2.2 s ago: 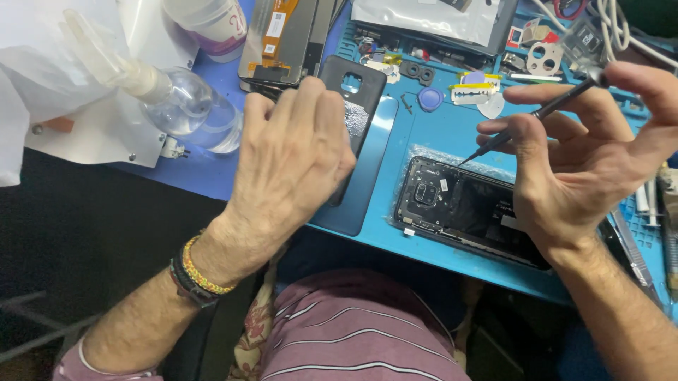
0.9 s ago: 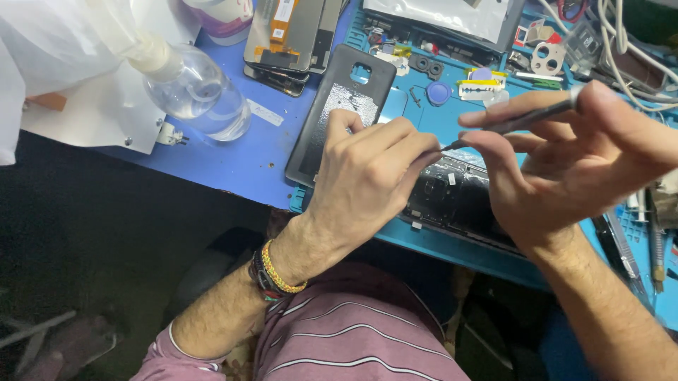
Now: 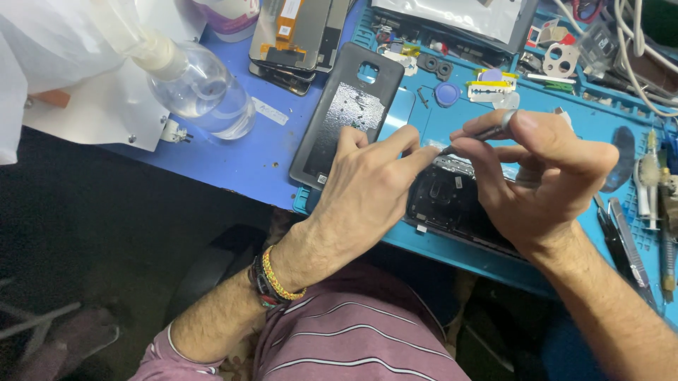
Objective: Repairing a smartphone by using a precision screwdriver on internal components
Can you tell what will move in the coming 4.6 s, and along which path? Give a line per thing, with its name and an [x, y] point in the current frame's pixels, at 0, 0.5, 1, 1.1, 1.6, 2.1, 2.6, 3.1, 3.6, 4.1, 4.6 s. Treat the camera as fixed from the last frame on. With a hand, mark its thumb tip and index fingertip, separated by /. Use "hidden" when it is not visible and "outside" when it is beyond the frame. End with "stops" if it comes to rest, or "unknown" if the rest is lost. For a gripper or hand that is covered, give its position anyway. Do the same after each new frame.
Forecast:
black precision screwdriver with silver cap: [479, 137] [475, 141] [464, 133] [474, 132] [468, 127] [472, 127] [476, 135] [477, 128] [598, 141] [599, 144] [617, 141]
left hand: [398, 158]/[435, 151] [459, 219]/[441, 201] [500, 247]/[550, 227] [499, 254]/[545, 235] [507, 250]/[544, 228] [510, 251]/[545, 229] [496, 247]/[544, 227] [502, 247]/[550, 228] [426, 196]/[417, 210] [335, 130]/[341, 147] [339, 119]/[350, 152]
right hand: [458, 143]/[535, 126] [464, 146]/[538, 128] [464, 138]/[504, 114] [454, 140]/[520, 118] [478, 141]/[517, 108] [478, 148]/[526, 106] [445, 147]/[530, 110] [466, 132]/[522, 102] [605, 120]/[598, 112] [585, 130]/[609, 131] [605, 122]/[616, 131]

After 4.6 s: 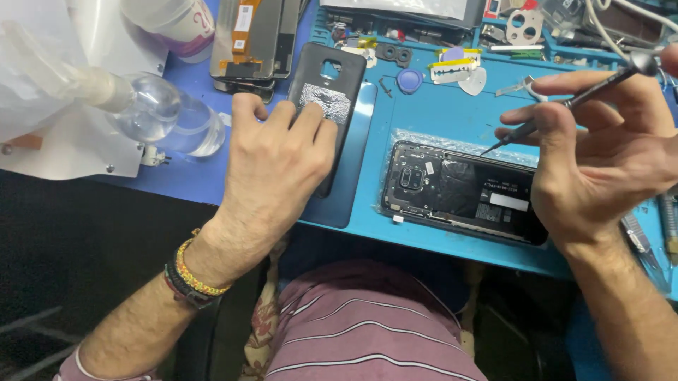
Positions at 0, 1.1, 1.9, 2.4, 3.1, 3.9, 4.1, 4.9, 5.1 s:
black precision screwdriver with silver cap: [567, 105] [470, 154] [443, 191] [439, 198] [404, 200] [431, 210] [419, 209] [418, 209] [408, 209]
left hand: [295, 121]/[309, 153] [413, 178]/[407, 177] [398, 191]/[393, 200] [399, 217]/[395, 207] [485, 265]/[508, 255] [472, 213]/[484, 171] [479, 211]/[484, 172] [468, 212]/[475, 174] [469, 215]/[483, 177]
right hand: [551, 87]/[565, 94] [448, 148]/[532, 138] [410, 191]/[483, 180] [411, 208]/[466, 174] [432, 211]/[422, 186] [432, 220]/[413, 205] [445, 220]/[403, 196] [402, 234]/[427, 195] [403, 220]/[426, 193]

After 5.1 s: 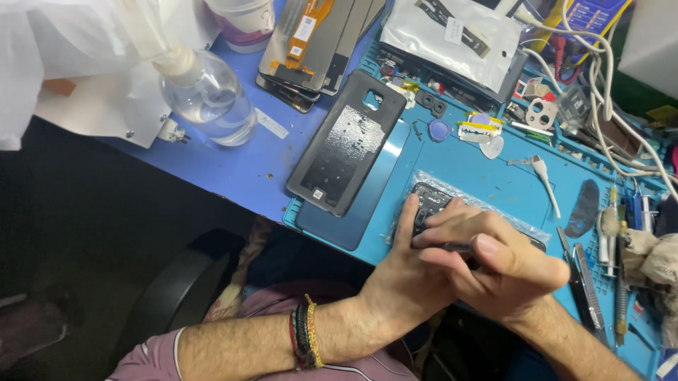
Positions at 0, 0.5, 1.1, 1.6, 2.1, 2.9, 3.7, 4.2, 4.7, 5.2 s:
black precision screwdriver with silver cap: [450, 247] [448, 248] [446, 242] [552, 206] [532, 209] [570, 218] [577, 231] [655, 288] [631, 287] [628, 280]
left hand: [472, 259]/[494, 229] [475, 253]/[498, 228] [474, 260]/[498, 230] [394, 236]/[393, 235] [347, 148]/[347, 148] [452, 216]/[443, 215] [491, 227]/[477, 226] [598, 264]/[571, 262] [540, 256]/[550, 262] [534, 250]/[545, 262]
right hand: [431, 254]/[488, 238] [443, 250]/[486, 238] [440, 248]/[492, 227] [564, 186]/[553, 188] [517, 202]/[561, 195] [561, 200]/[559, 197] [582, 214]/[562, 215] outside/[668, 255] [615, 265]/outside [603, 263]/outside

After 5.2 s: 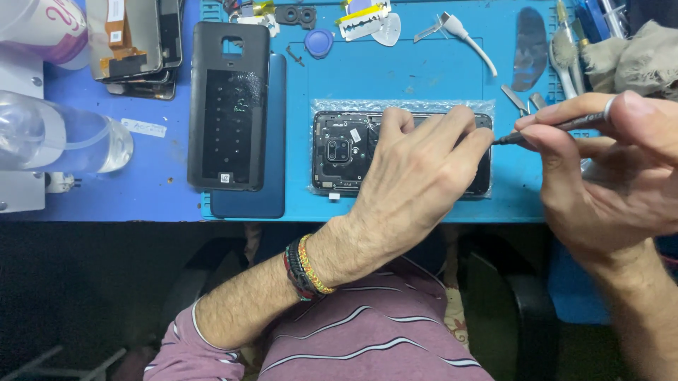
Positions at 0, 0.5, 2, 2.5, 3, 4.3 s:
black precision screwdriver with silver cap: [559, 127] [543, 137] [546, 121] [542, 128] [557, 118] [555, 128]
left hand: [458, 138]/[474, 146] [404, 183]/[494, 169] [429, 198]/[493, 171] [427, 197]/[489, 171] [250, 165]/[243, 167] [174, 100]/[201, 133]
right hand: [538, 118]/[618, 92] [527, 130]/[604, 113] [520, 124]/[612, 88] [512, 117]/[593, 85] [577, 132]/[554, 103] [569, 114]/[549, 109]

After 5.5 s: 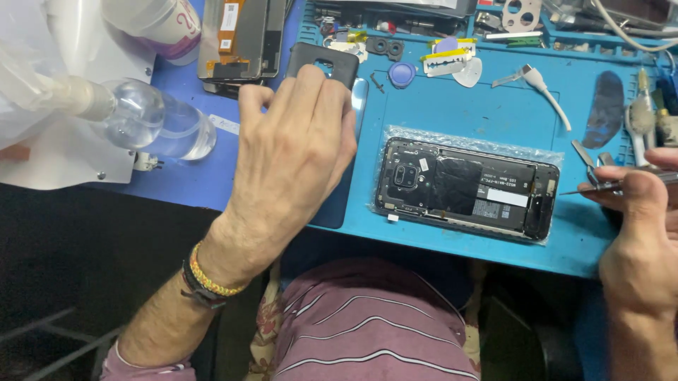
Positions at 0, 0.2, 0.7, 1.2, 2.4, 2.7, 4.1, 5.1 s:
black precision screwdriver with silver cap: [636, 183] [662, 185] outside outside [653, 213] [640, 211] [621, 208] [627, 214]
left hand: [340, 101]/[335, 119] [414, 158]/[408, 172] [543, 193]/[532, 210] [559, 200]/[548, 205] [533, 203]/[558, 212] [514, 207]/[554, 209] [504, 237]/[550, 220] [500, 239]/[547, 221]
right hand: [648, 173]/[647, 155] [638, 169]/[655, 164] [609, 180]/outside [602, 187]/outside [596, 199]/outside [586, 207]/outside [579, 197]/[635, 202] [581, 198]/[660, 210]

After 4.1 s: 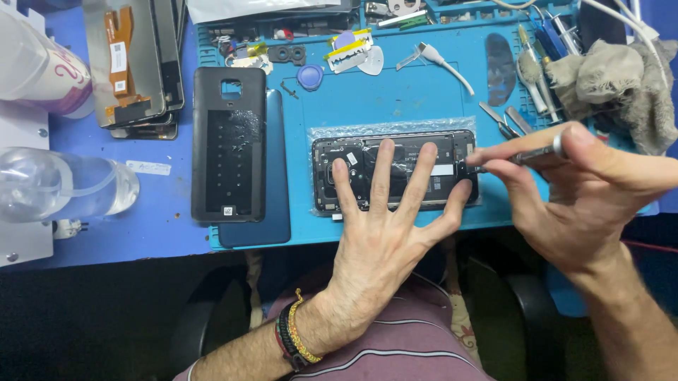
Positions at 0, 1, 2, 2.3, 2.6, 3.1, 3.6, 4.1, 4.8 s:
black precision screwdriver with silver cap: [516, 158] [524, 161] [553, 135] [552, 143] [551, 147] [570, 132] [562, 152] [555, 149] [529, 110]
left hand: [439, 209]/[468, 183] [436, 211]/[466, 184] [203, 163]/[203, 166] [186, 135]/[208, 136] [191, 127]/[215, 152] [332, 149]/[316, 165] [470, 169]/[467, 171] [481, 165]/[469, 167] [441, 134]/[456, 137]
right hand: [483, 157]/[523, 150] [487, 156]/[546, 152] [562, 141]/[534, 120] [568, 134]/[543, 117] [578, 129]/[562, 108] [564, 115]/[559, 107] [531, 149]/[618, 127] [523, 147]/[584, 122] [515, 116]/[622, 103]

